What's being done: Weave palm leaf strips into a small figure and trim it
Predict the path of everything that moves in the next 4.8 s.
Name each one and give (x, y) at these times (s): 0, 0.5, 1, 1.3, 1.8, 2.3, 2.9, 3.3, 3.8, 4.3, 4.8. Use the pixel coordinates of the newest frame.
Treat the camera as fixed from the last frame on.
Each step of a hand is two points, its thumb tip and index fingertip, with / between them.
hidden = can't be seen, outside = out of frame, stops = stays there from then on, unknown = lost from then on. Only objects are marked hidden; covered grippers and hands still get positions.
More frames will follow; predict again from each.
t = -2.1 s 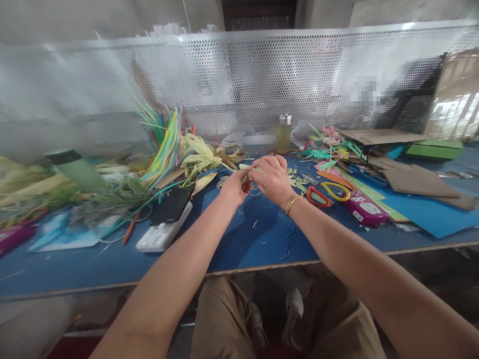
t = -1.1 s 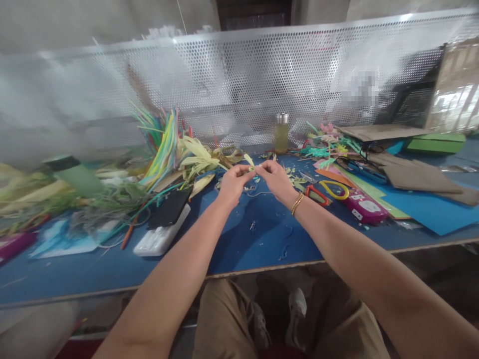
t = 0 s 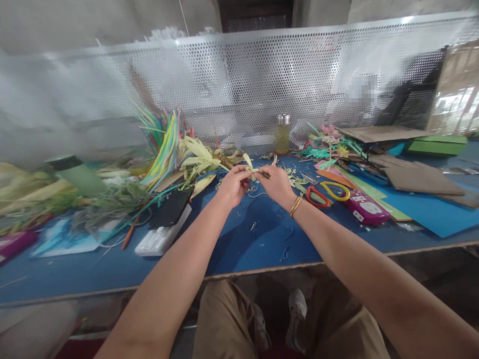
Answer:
right hand: (255, 174)/(256, 179) (257, 173)/(253, 175) (255, 171)/(253, 174) (258, 171)/(257, 172) (258, 172)/(258, 173) (259, 171)/(258, 171) (255, 173)/(255, 168) (255, 170)/(261, 173) (257, 170)/(260, 171) (254, 172)/(257, 171) (255, 171)/(252, 173)

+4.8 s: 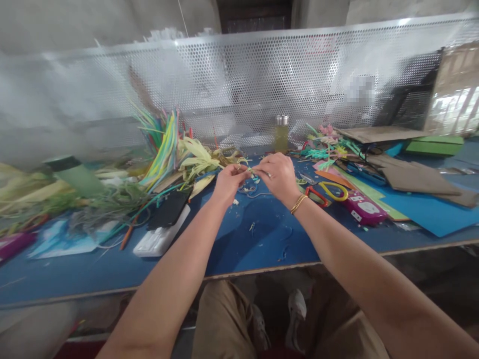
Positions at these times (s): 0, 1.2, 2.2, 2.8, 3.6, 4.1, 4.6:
right hand: (254, 171)/(251, 173) (254, 176)/(251, 175) (257, 176)/(259, 179) stops

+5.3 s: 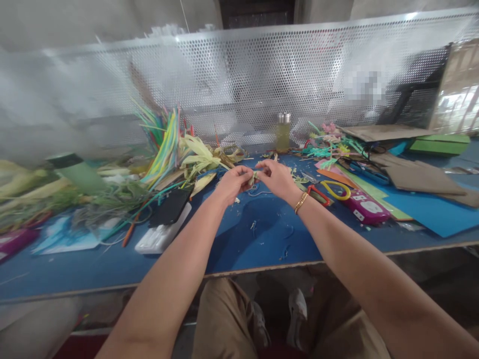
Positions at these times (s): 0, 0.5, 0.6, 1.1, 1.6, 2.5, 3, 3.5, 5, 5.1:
left hand: (258, 174)/(251, 175) (256, 170)/(253, 176) (254, 169)/(254, 176) (256, 177)/(255, 175) (252, 172)/(250, 174) (257, 172)/(253, 167) (258, 174)/(255, 165) (252, 172)/(251, 168) (257, 172)/(246, 170) (255, 172)/(244, 169)

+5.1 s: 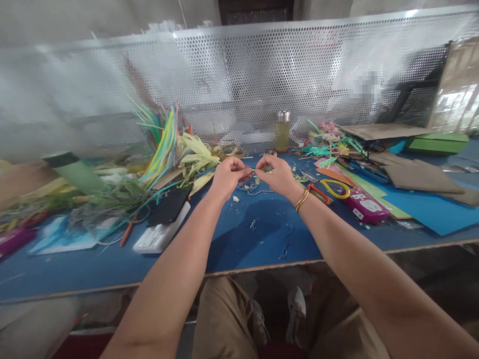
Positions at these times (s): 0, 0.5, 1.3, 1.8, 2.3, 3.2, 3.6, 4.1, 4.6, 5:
small woven pale green leaf figure: (254, 175) (254, 172) (252, 171) (254, 177) (255, 179) (256, 177) (256, 176) (255, 179) (257, 179) (258, 184)
left hand: (255, 170)/(243, 168) (258, 178)/(255, 167) (256, 170)/(251, 171) (255, 174)/(249, 176) (254, 179)/(249, 179) (259, 183)/(249, 177) (256, 183)/(245, 176) (255, 181)/(248, 177) (261, 178)/(255, 179) (258, 180)/(251, 181)
right hand: (258, 172)/(258, 173) (255, 172)/(255, 165) (257, 171)/(257, 169) (257, 172)/(259, 172) (260, 171)/(261, 172) (255, 181)/(255, 180) (256, 181)/(263, 177) (255, 174)/(259, 177) (255, 170)/(260, 174) (254, 170)/(259, 175)

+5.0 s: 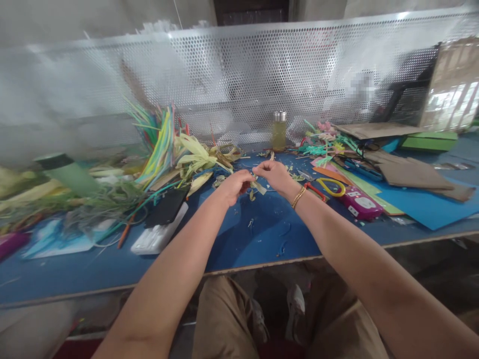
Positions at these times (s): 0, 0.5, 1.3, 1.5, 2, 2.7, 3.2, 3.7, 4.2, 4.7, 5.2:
small woven pale green leaf figure: (256, 183) (256, 184) (252, 173) (253, 171) (252, 175) (249, 178) (254, 174) (253, 170) (254, 169) (256, 170) (257, 173)
left hand: (255, 179)/(248, 180) (256, 182)/(249, 182) (255, 175)/(248, 174) (256, 177)/(249, 175) (255, 171)/(253, 172) (253, 179)/(247, 178) (255, 176)/(252, 173) (258, 174)/(255, 170) (255, 172)/(249, 174) (262, 178)/(259, 175) (263, 184)/(255, 186)
right hand: (252, 169)/(257, 174) (253, 169)/(258, 174) (250, 181)/(254, 179) (257, 170)/(258, 171) (256, 170)/(258, 172) (255, 173)/(256, 175) (260, 169)/(260, 172) (259, 169)/(260, 172) stops

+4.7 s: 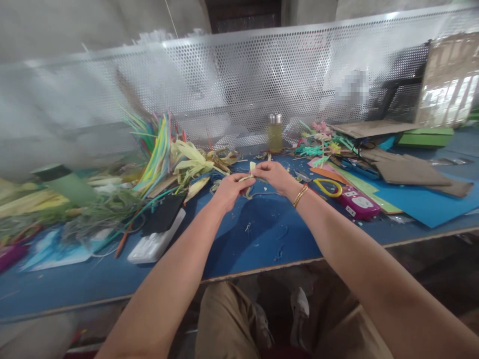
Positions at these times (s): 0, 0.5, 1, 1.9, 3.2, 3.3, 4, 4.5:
small woven pale green leaf figure: (251, 174) (252, 177) (253, 176) (252, 177) (244, 181) (245, 181) (251, 182) (250, 186)
left hand: (257, 182)/(255, 179) (259, 187)/(251, 189) (252, 177)/(247, 179) (255, 182)/(251, 185) (250, 181)/(244, 185) (249, 180)/(245, 184) (248, 175)/(250, 181) (253, 188)/(251, 193)
right hand: (251, 172)/(253, 175) (252, 172)/(258, 178) (251, 170)/(259, 175) (249, 176)/(254, 181) (247, 180)/(249, 184) (247, 179)/(251, 184) (249, 176)/(253, 182) (249, 179)/(256, 186)

